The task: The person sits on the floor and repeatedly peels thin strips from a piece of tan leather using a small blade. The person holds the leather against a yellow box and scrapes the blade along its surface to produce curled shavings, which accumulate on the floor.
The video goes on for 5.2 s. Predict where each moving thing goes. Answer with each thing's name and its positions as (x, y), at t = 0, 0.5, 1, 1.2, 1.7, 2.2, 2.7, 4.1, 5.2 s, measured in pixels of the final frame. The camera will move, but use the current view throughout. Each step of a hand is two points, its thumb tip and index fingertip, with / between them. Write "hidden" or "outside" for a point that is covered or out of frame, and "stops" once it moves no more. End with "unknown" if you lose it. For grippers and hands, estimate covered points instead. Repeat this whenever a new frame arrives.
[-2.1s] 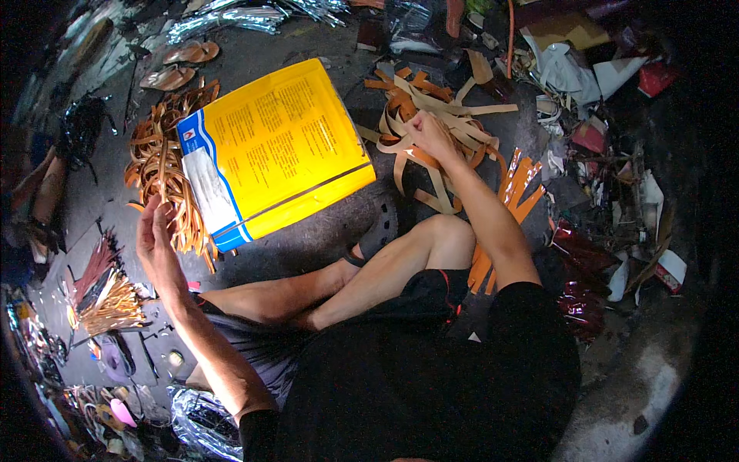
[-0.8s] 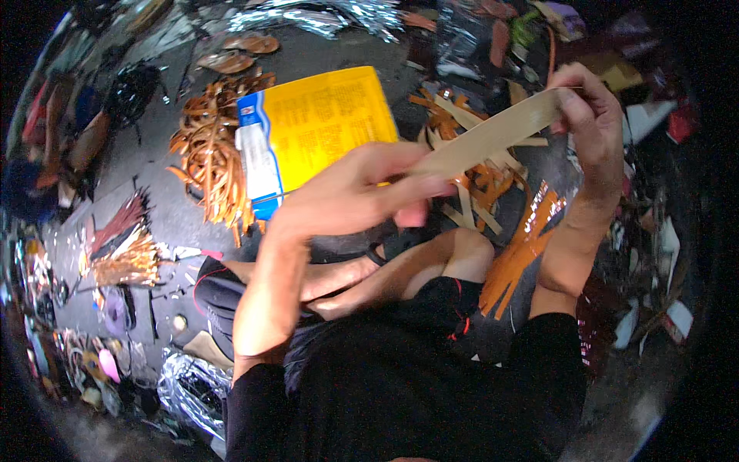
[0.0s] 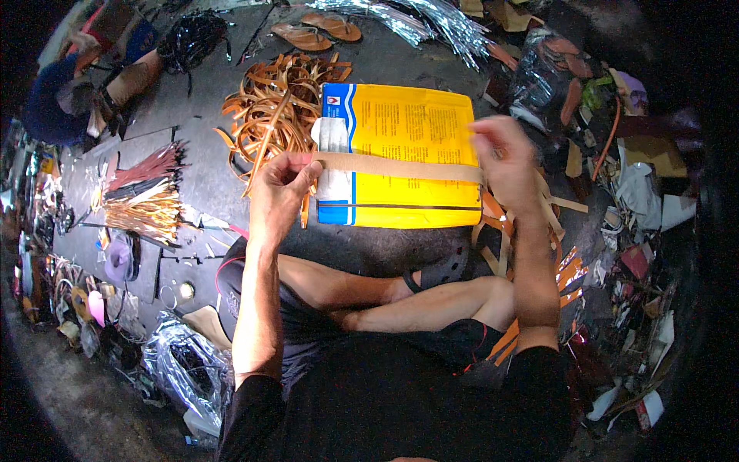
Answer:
tan leather strip: (413, 170) (438, 175) (437, 174) (433, 174) (430, 175) (431, 174) (425, 171) (296, 163) (269, 168)
left hand: (317, 163)/(317, 166) (319, 158)/(318, 162) (316, 156)/(320, 162) (318, 153)/(321, 163) (316, 160)/(321, 167) (296, 166)/(301, 168) (285, 166)/(307, 162) (306, 161)/(309, 165) (258, 173)/(259, 177)
right hand: (474, 142)/(475, 127) (340, 159)/(338, 150) (345, 169)/(337, 159) (337, 176)/(336, 163) (338, 170)/(334, 161) (341, 170)/(338, 159) (338, 167)/(336, 157) (336, 169)/(338, 161) (338, 167)/(342, 161)

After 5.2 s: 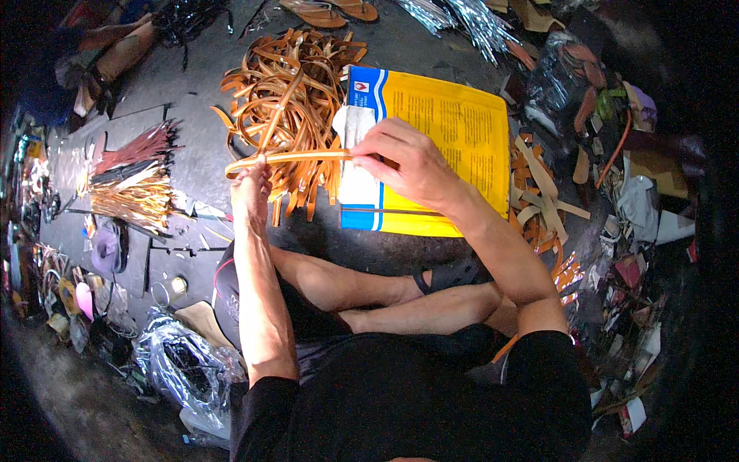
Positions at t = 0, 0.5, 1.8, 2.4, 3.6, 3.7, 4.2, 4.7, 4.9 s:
tan leather strip: (275, 157) (259, 162) hidden hidden hidden hidden hidden hidden hidden
tan leather strip: hidden hidden (551, 179) (477, 220) (471, 179) (469, 176) (467, 181) stops
left hand: (259, 160)/(259, 164) (239, 162)/(244, 167) (264, 184)/(266, 165) (398, 221)/(376, 214) (329, 143)/(335, 150) (335, 139)/(337, 150) (334, 153)/(336, 155) (318, 152)/(322, 153) (311, 155)/(313, 153)
right hand: (362, 163)/(366, 157) (360, 166)/(358, 156) (557, 184)/(560, 184) (520, 245)/(519, 240) (363, 166)/(359, 154) (362, 166)/(361, 156) (356, 165)/(360, 154) (364, 168)/(363, 154) (365, 168)/(364, 155)

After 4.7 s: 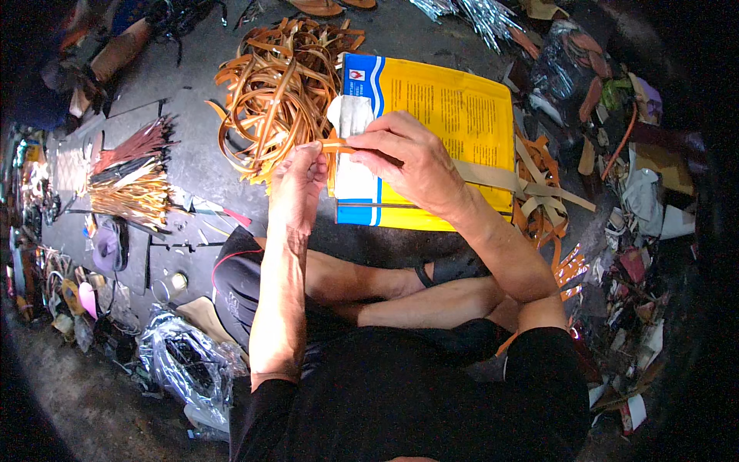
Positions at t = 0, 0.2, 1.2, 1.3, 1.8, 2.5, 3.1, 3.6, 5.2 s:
tan leather strip: (469, 172) (468, 173) (461, 171) (460, 171) (332, 142) (304, 145) (294, 148) (286, 149) (201, 42)
left hand: (313, 144)/(318, 145) (307, 146)/(309, 145) (294, 146)/(298, 148) (284, 148)/(287, 150) (303, 136)/(319, 140) (296, 142)/(297, 145) (321, 143)/(324, 152) (302, 144)/(304, 153) (175, 83)/(187, 55)
right hand: (362, 159)/(360, 145) (362, 160)/(361, 146) (359, 157)/(360, 146) (359, 158)/(360, 147) (355, 153)/(360, 143) (360, 156)/(363, 147) (362, 160)/(365, 150) (363, 160)/(368, 151) (520, 200)/(520, 189)

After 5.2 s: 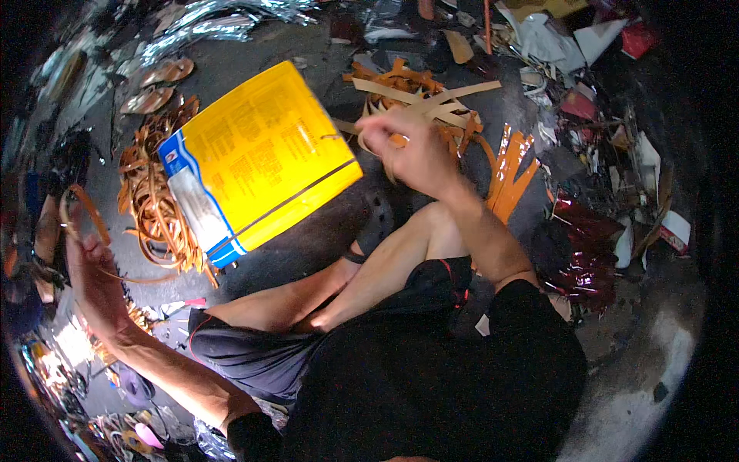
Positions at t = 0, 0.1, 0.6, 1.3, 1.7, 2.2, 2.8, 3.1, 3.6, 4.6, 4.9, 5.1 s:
tan leather strip: hidden (422, 114) (449, 39) (290, 168) (258, 173) (305, 150) (295, 152) (295, 154) (302, 151) (294, 156) (207, 200) (206, 200)
left hand: (83, 234)/(83, 209) (114, 248)/(116, 236) (179, 219)/(179, 200) (201, 241)/(202, 240) (193, 204)/(194, 203) (195, 200)/(200, 201) (197, 201)/(203, 203) (194, 205)/(202, 202) (191, 215)/(197, 213) (193, 208)/(197, 210) (189, 215)/(192, 217) (185, 218)/(189, 219)
right hand: (372, 139)/(368, 129) (428, 107)/(430, 110) (469, 45)/(457, 46) (391, 102)/(396, 101) (271, 156)/(266, 146) (213, 191)/(208, 187) (210, 201)/(208, 191) stops

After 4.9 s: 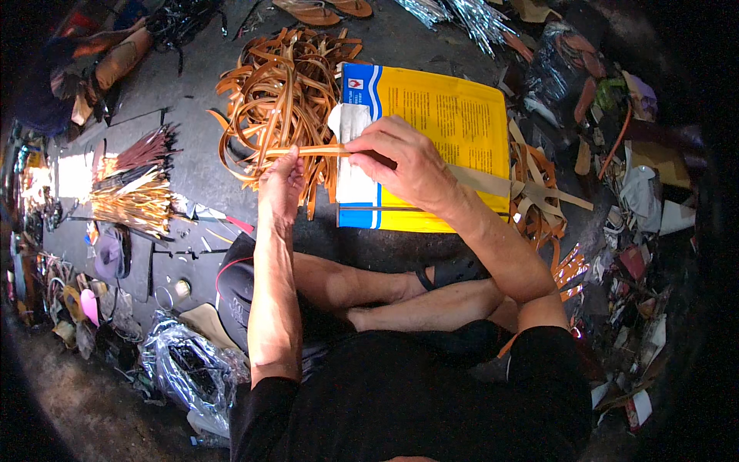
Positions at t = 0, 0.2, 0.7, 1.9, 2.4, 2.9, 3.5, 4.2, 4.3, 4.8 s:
tan leather strip: (335, 150) (328, 148) (332, 147) (278, 153) (259, 152) (238, 131) hidden hidden hidden hidden
left hand: (292, 149)/(293, 152) (280, 147)/(282, 151) (320, 142)/(326, 152) (255, 152)/(258, 157) (243, 153)/(247, 157) (198, 92)/(212, 89) unknown
right hand: (357, 161)/(359, 152) (358, 159)/(360, 150) (355, 160)/(358, 149) (365, 159)/(369, 153) (358, 153)/(359, 146) (398, 193)/(395, 154) (508, 202)/(511, 184) (608, 231)/(623, 228) (614, 230)/(628, 230) (533, 188)/(533, 179)

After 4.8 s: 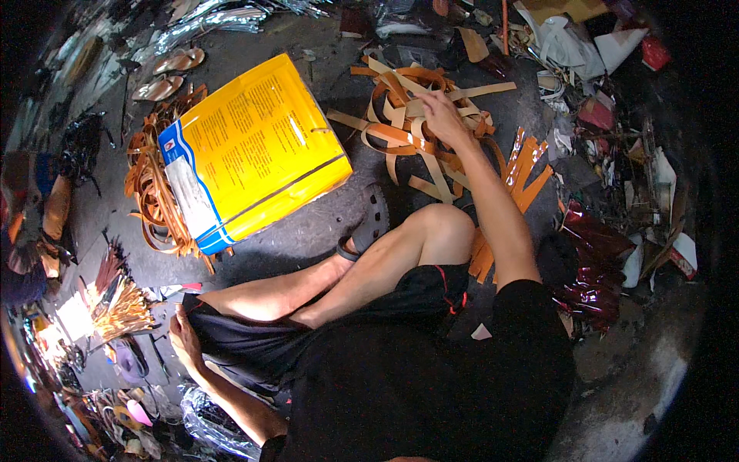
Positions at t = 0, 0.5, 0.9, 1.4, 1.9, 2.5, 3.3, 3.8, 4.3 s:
tan leather strip: (411, 88) (401, 121) (353, 160) (295, 150) (289, 143) (282, 149) (276, 150) (284, 146) (265, 152)
left hand: (176, 308)/(184, 317) (246, 274)/(241, 259) (285, 255)/(292, 252) (186, 204)/(183, 200) (179, 200)/(179, 198) (180, 196)/(187, 199) (183, 201)/(191, 200) (181, 210)/(185, 209) (180, 199)/(187, 199)
right hand: (424, 105)/(421, 97) (408, 123)/(411, 114) (465, 45)/(460, 34) (437, 84)/(447, 69) (189, 188)/(189, 180) (202, 191)/(189, 189) (201, 197)/(189, 190) (204, 193)/(197, 186) (193, 201)/(189, 190)

